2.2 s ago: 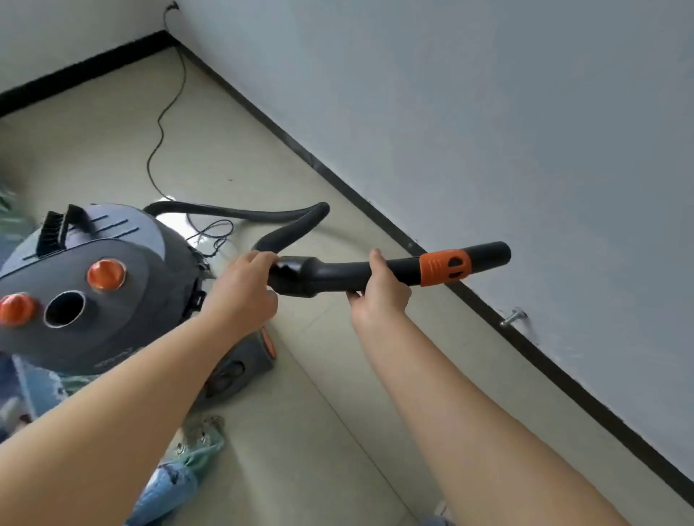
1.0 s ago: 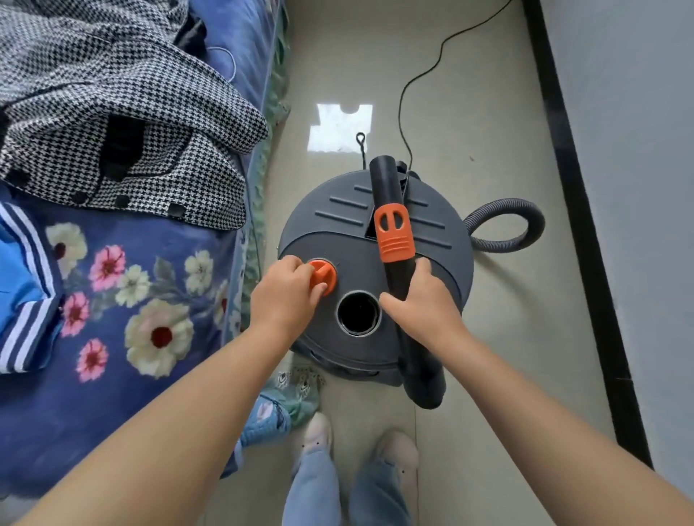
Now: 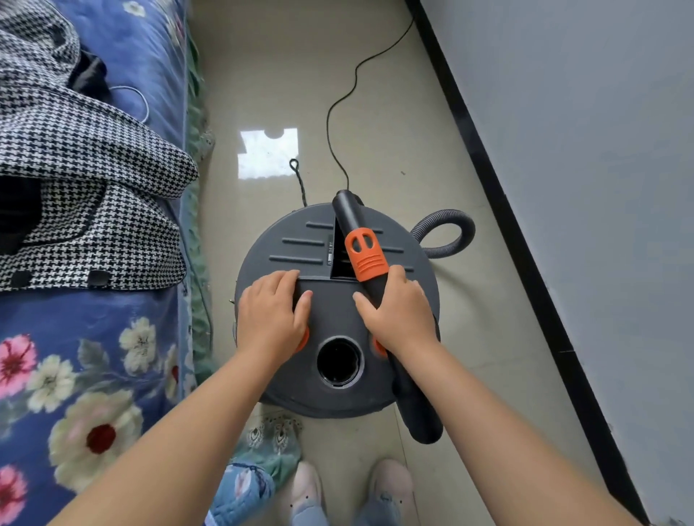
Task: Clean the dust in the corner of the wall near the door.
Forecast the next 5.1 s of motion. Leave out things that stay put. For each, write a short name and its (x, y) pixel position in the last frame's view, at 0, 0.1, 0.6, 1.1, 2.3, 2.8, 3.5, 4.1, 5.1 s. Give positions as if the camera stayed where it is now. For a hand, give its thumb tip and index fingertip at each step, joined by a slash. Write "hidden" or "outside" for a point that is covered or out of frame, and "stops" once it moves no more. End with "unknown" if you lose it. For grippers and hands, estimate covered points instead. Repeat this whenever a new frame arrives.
grey canister vacuum cleaner: (336, 306) (336, 306) (325, 334) (366, 342) (399, 321) stops
black ribbed vacuum hose with handle: (390, 325) (389, 323) (381, 335) (430, 305) (492, 260) outside (352, 209) (371, 254) (369, 275)
left hand: (309, 289)/(291, 277) (310, 290)/(291, 276) (297, 328)/(278, 326) (387, 358)/(359, 345) outside outside (294, 175)/(318, 159) (342, 203)/(347, 192) (357, 218)/(340, 204)
right hand: (358, 286)/(386, 277) (357, 285)/(385, 275) (353, 320)/(373, 305) (444, 320)/(464, 301) outside outside (385, 178)/(389, 153) (389, 191)/(384, 190) (375, 215)/(380, 191)

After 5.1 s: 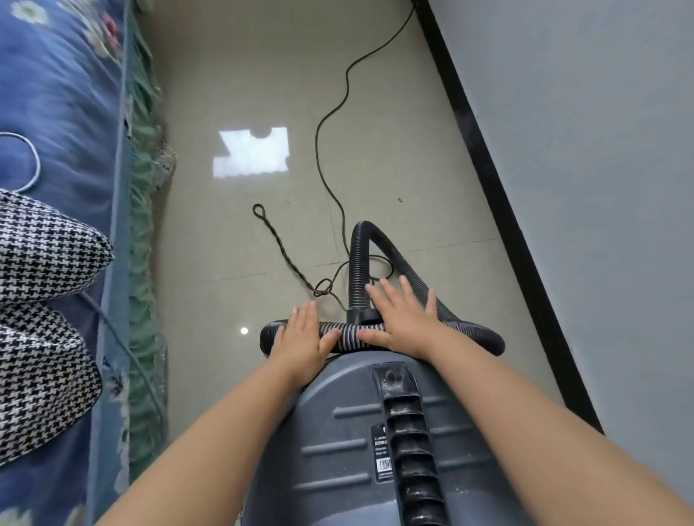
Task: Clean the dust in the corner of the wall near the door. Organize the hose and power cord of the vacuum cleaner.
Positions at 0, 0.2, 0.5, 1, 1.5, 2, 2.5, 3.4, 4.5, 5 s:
black ribbed vacuum hose with handle: (358, 336) (356, 325) (416, 225) stops
black power cord with plug: (319, 136) (319, 136) (319, 136) (319, 136) (319, 136) (319, 136) (319, 136) (319, 136) outside outside
left hand: (332, 327)/(310, 298) (314, 328)/(306, 298) (457, 300)/(451, 271) unknown
right hand: (355, 330)/(366, 282) (389, 321)/(396, 289) (540, 343)/(540, 290) unknown

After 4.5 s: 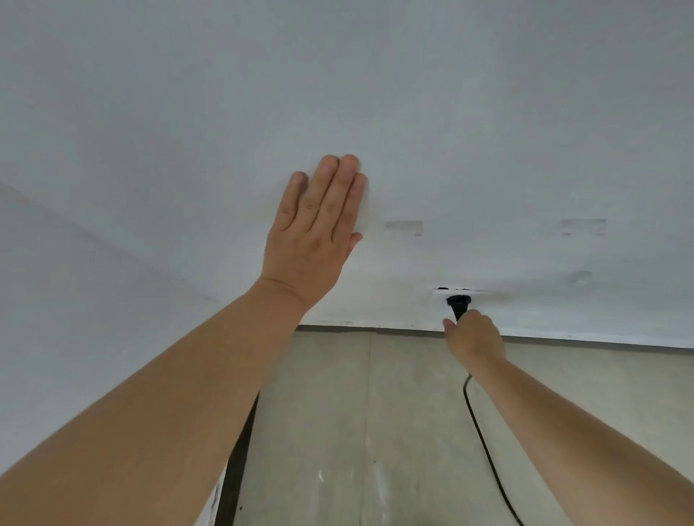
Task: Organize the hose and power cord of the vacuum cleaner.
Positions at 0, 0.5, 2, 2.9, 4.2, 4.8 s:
black power cord with plug: (472, 401) (476, 414) outside hidden hidden hidden
left hand: (355, 215)/(355, 162) (359, 223)/(352, 186) outside unknown
right hand: (448, 317)/(462, 327) (461, 313)/(467, 317) unknown

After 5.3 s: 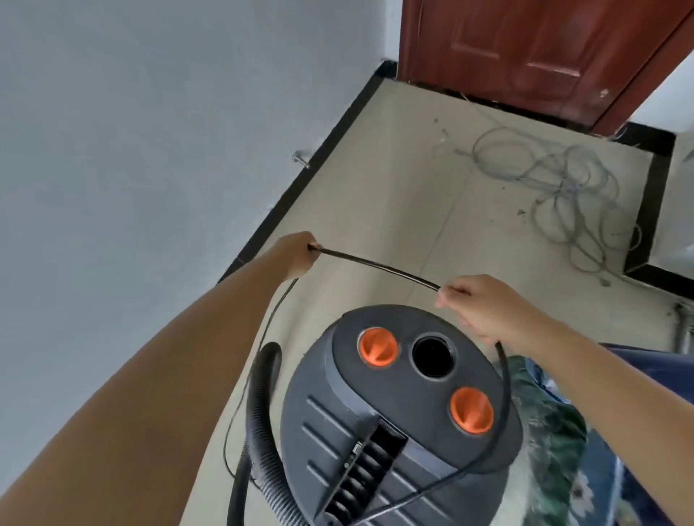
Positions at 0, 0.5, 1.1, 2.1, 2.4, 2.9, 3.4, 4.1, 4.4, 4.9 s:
black ribbed vacuum hose with handle: (260, 423) (279, 467) (210, 463) outside stops
black power cord with plug: (377, 266) (244, 320) (193, 308) (574, 298) (664, 378) (668, 386) (554, 401) outside outside outside
left hand: (312, 242)/(315, 250) (251, 409)/(220, 411) (202, 450)/(174, 467) (451, 238)/(439, 256) (525, 260)/(554, 266) (688, 276)/outside (590, 361)/(653, 406) (476, 495)/(483, 505) (380, 506)/outside (292, 523)/(297, 509)
right hand: (443, 289)/(436, 308) (263, 318)/(261, 335) (235, 311)/(229, 326) outside/(666, 378) outside (683, 433)/(685, 443) (528, 377)/(499, 322) outside outside outside

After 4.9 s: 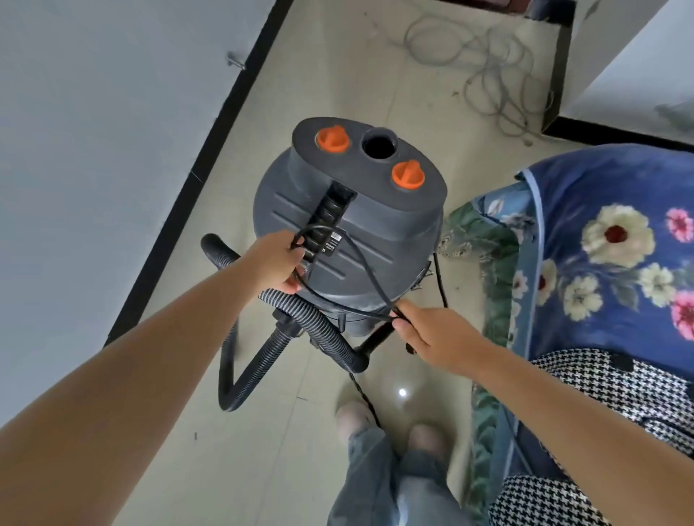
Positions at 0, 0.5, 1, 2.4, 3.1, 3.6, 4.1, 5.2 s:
grey canister vacuum cleaner: (349, 222) (349, 222) (349, 222) (351, 219) (365, 152) (375, 109) (379, 74) outside
black power cord with plug: (352, 282) (368, 257) (298, 222) (378, 247) stops
left hand: (301, 247)/(303, 249) (278, 244)/(282, 243) (263, 207)/(257, 201) (339, 172)/(334, 159) (324, 119)/(308, 114) (346, 70)/(328, 67) (344, 42)/(337, 21) outside
right hand: (389, 318)/(394, 312) (409, 277)/(420, 272) (351, 251)/(361, 263) (393, 196)/(424, 192) (423, 88)/(452, 73) (394, 98)/(418, 120) (418, 61)/(427, 71) outside

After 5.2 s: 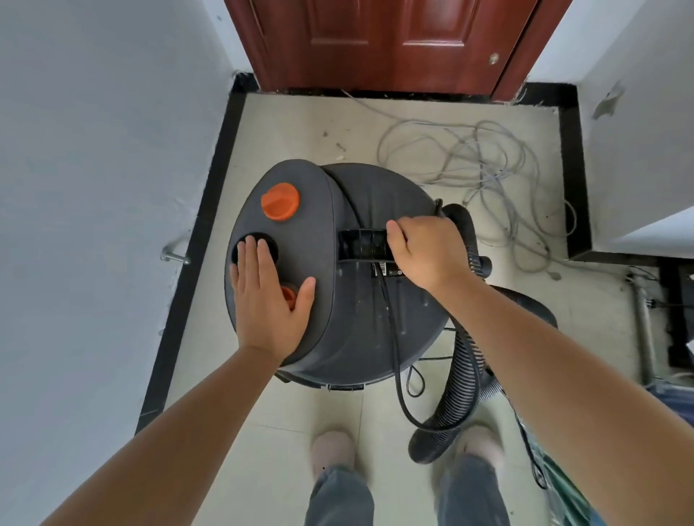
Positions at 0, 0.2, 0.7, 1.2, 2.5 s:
grey canister vacuum cleaner: (342, 273) (388, 264) (612, 290) outside outside
left hand: (310, 273)/(259, 238) (364, 262)/(310, 225) (594, 289)/(536, 262) outside outside
right hand: (390, 219)/(402, 243) (451, 217)/(458, 248) (670, 251)/(657, 250) outside outside

